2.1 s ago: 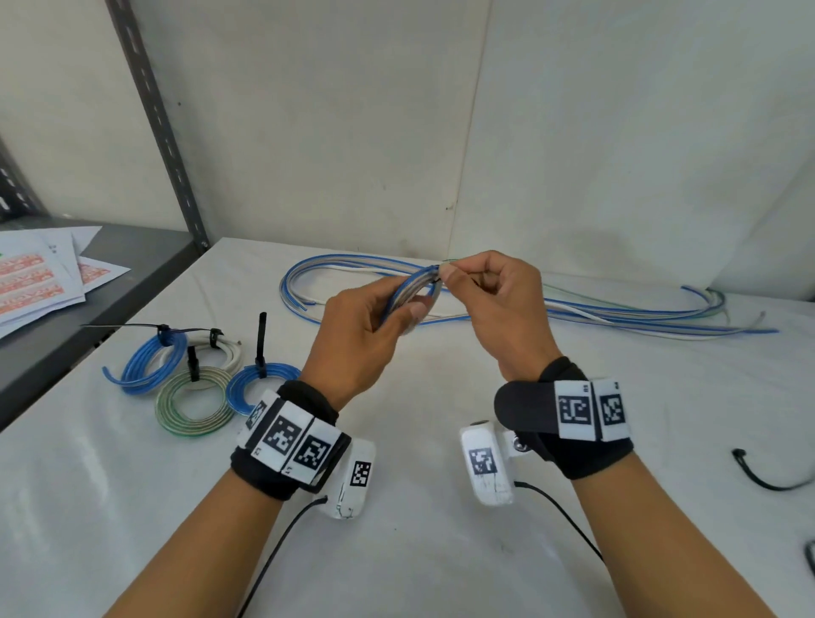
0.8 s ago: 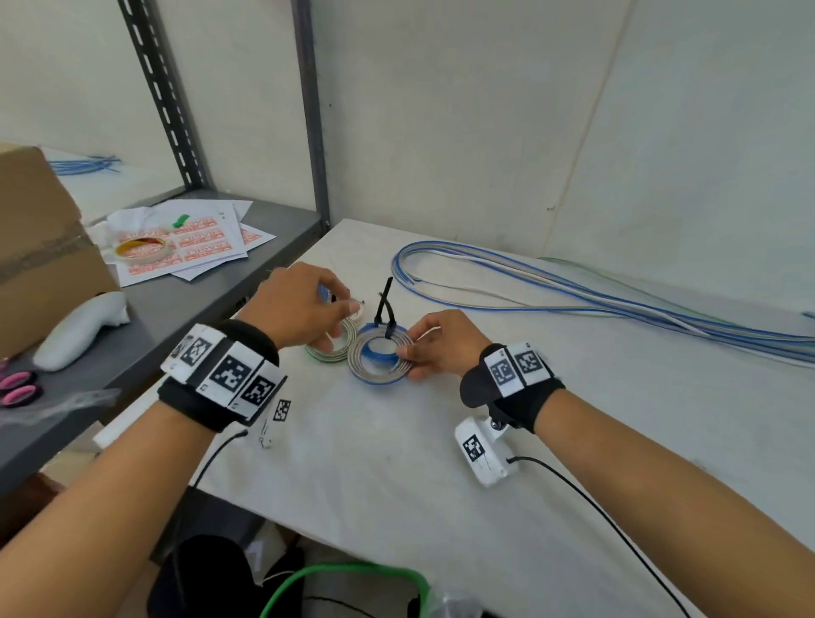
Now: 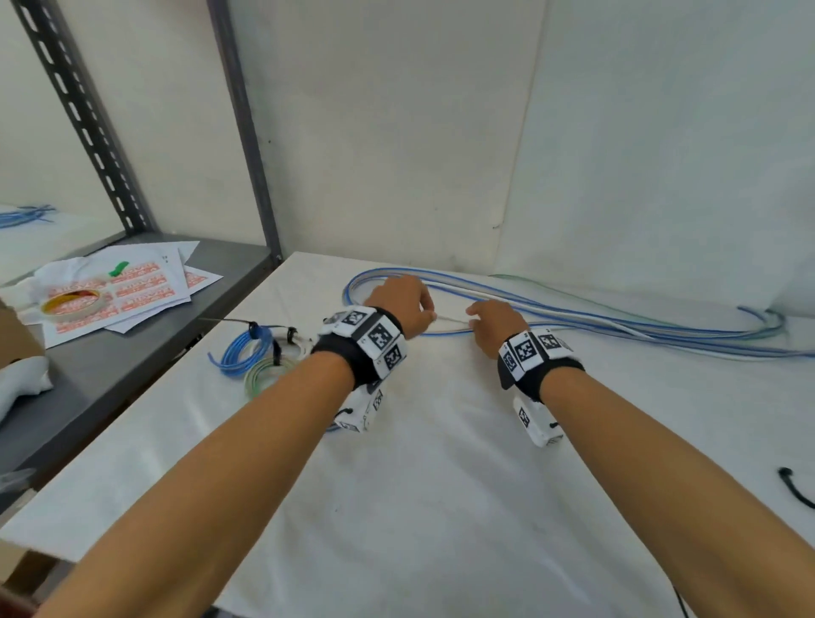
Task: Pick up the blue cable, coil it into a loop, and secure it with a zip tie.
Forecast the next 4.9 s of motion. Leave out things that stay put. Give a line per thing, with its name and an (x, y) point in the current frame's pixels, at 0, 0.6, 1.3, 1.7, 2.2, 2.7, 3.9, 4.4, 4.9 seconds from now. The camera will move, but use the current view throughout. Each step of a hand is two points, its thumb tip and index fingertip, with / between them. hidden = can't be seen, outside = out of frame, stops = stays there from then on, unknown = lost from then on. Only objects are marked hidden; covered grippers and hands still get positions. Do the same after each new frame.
gray coiled cable with black tie: (331, 398) (355, 387) stops
blue cable: hidden (490, 272) (536, 170) (494, 185) (500, 162) (532, 188) (494, 267) (486, 294) (471, 278)
left hand: (432, 314)/(429, 312) (468, 272)/(455, 276) (404, 217)/(408, 253) (403, 260)/(420, 280) (419, 240)/(441, 253) (445, 219)/(465, 236) (476, 257)/(479, 260) (476, 246)/(486, 276) (451, 237)/(445, 261)
right hand: (473, 328)/(468, 313) (509, 285)/(511, 285) (636, 236)/(625, 249) (525, 286)/(544, 286) (497, 269)/(496, 273) (508, 268)/(504, 265) (525, 256)/(520, 253) (510, 274)/(496, 264) (499, 265)/(495, 258)

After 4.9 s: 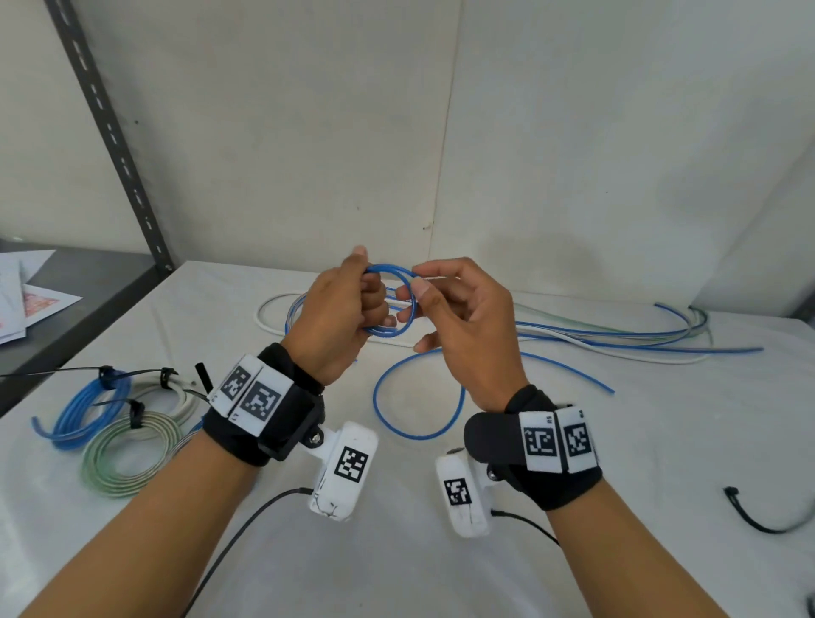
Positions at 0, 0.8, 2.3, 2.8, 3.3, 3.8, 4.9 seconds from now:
blue cable: (390, 301) (383, 277) (416, 304) (417, 283) (414, 280) (417, 337) (414, 258)
left hand: (363, 248)/(354, 281) (344, 253)/(354, 282) (407, 281)/(412, 285) (394, 267)/(400, 277) (393, 273)/(402, 281) (412, 334)/(418, 323) (389, 249)/(399, 256)
right hand: (423, 283)/(418, 274) (414, 292)/(413, 269) (435, 284)/(442, 278) (452, 268)/(447, 261) (448, 274)/(450, 269) (435, 308)/(418, 303) (441, 265)/(452, 235)

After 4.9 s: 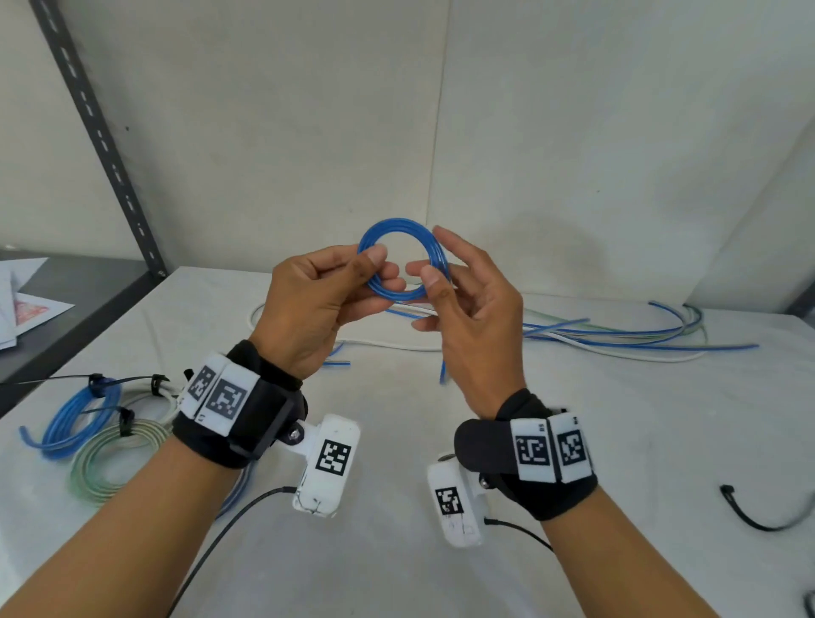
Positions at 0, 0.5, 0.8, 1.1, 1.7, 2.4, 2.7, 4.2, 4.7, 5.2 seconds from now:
blue cable: (402, 260) (412, 249) (408, 312) (415, 315) (409, 249) (407, 334) (385, 301) (402, 290) (401, 317) (395, 317)
left hand: (377, 251)/(388, 258) (388, 257)/(400, 255) (397, 290)/(405, 280) (399, 297)/(401, 299) (375, 242)/(386, 244) (397, 258)/(396, 322) (356, 235)/(354, 280) (384, 274)/(390, 271) (398, 300)/(400, 277) (387, 300)/(387, 291)
right hand: (430, 266)/(439, 235) (446, 258)/(451, 237) (431, 283)/(418, 268) (438, 282)/(424, 269) (449, 254)/(454, 237) (418, 309)/(402, 294) (426, 275)/(420, 266) (430, 273)/(432, 261) (424, 296)/(421, 283) (420, 292)/(412, 276)

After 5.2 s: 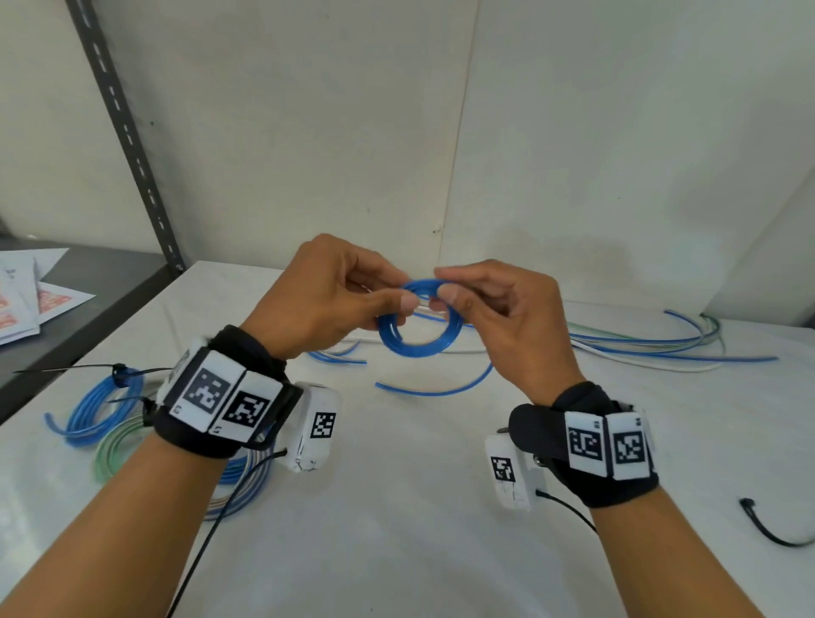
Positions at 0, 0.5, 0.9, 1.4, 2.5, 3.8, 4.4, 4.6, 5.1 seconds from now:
blue cable: (420, 319) (439, 250) (430, 332) (401, 288) (420, 328) (408, 345) (420, 302) (415, 292) (417, 309)
left hand: (413, 301)/(412, 292) (403, 242)/(414, 241) (423, 256)/(429, 322) (372, 227)/(381, 276) (413, 260)/(409, 312) (406, 322)/(412, 313) (404, 276)/(409, 276) (395, 264)/(401, 269) (402, 284)/(410, 272)
right hand: (445, 294)/(438, 278) (472, 263)/(480, 234) (445, 300)/(427, 281) (455, 271)/(446, 264) (446, 292)/(428, 278) (439, 328)/(441, 313) (463, 279)/(463, 275) (467, 277)/(463, 269) (450, 298)/(456, 281)

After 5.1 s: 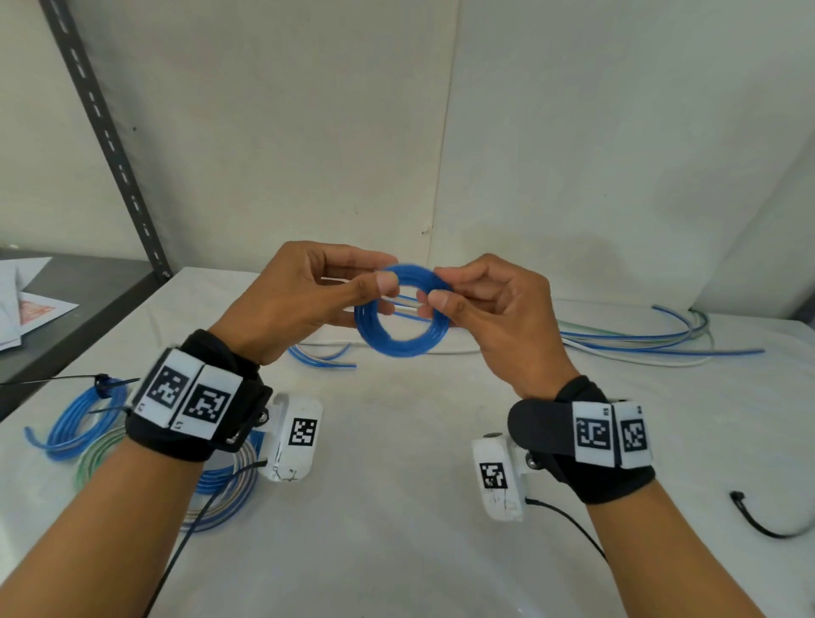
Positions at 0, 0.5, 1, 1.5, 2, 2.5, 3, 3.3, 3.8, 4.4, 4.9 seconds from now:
blue cable: (402, 311) (406, 323) (412, 314) (397, 337) (467, 392) (544, 478) (546, 503) (537, 492) (459, 410) (409, 378) (409, 376)
black zip tie: (769, 534) (769, 534) (769, 534) (769, 534) (769, 534) (755, 515) (743, 498) (725, 448) (456, 404) (416, 376) (433, 378)
left hand: (387, 286)/(395, 274) (392, 304)/(397, 303) (392, 286)/(401, 289) (399, 265)/(389, 323) (472, 340)/(462, 368) (552, 416)/(538, 447) (549, 438)/(531, 476) (534, 426)/(521, 467) (438, 359)/(448, 385) (385, 337)/(396, 356) (391, 336)/(397, 360)
right hand: (435, 299)/(441, 282) (441, 290)/(430, 280) (436, 295)/(448, 283) (414, 314)/(420, 306) (485, 367)/(496, 357) (637, 519)/(657, 521) (743, 512)/(767, 499) (736, 462)/(741, 466) (468, 390)/(456, 374) (418, 373)/(410, 348) (413, 377)/(402, 373)

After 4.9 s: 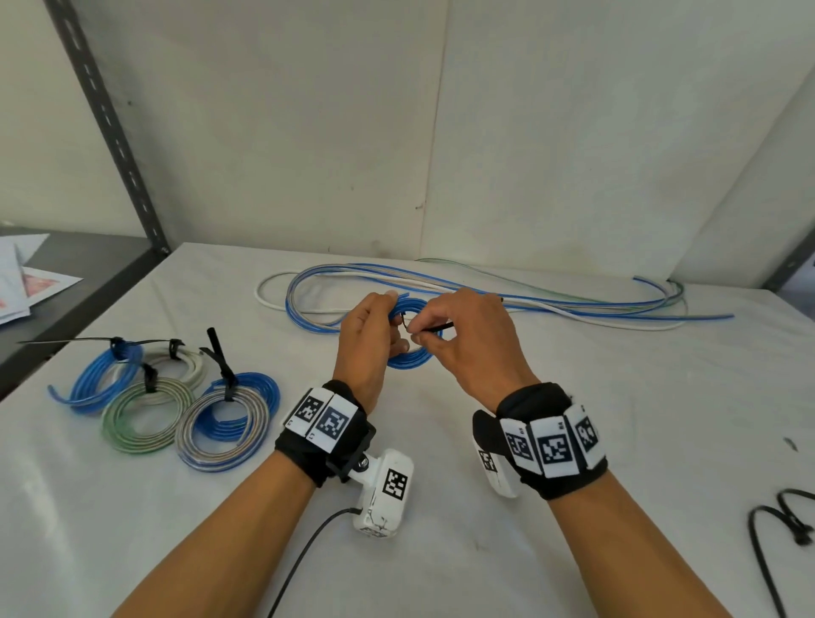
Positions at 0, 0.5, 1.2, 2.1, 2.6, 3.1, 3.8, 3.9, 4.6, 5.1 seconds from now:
blue cable: (407, 334) (414, 338) (402, 325) (415, 323) (414, 323) (415, 325) (423, 327) (431, 343) (433, 370) (405, 361)
black zip tie: (430, 329) (418, 322) (415, 311) (425, 305) (425, 308) (428, 305) (432, 306) (437, 314) (453, 316) (418, 318)
left hand: (391, 298)/(397, 319) (406, 294)/(407, 315) (388, 285)/(398, 299) (406, 282)/(418, 297) (401, 281)/(416, 295) (407, 283)/(417, 297) (418, 286)/(423, 303) (427, 297)/(426, 318) (434, 313)/(433, 349) (400, 302)/(373, 314)
right hand: (411, 334)/(401, 330) (420, 321)/(424, 320) (426, 317)/(422, 306) (430, 298)/(437, 325) (430, 303)/(434, 326) (438, 299)/(438, 306) (436, 276)/(435, 304) (449, 264)/(448, 289) (480, 266)/(473, 280) (419, 302)/(414, 304)

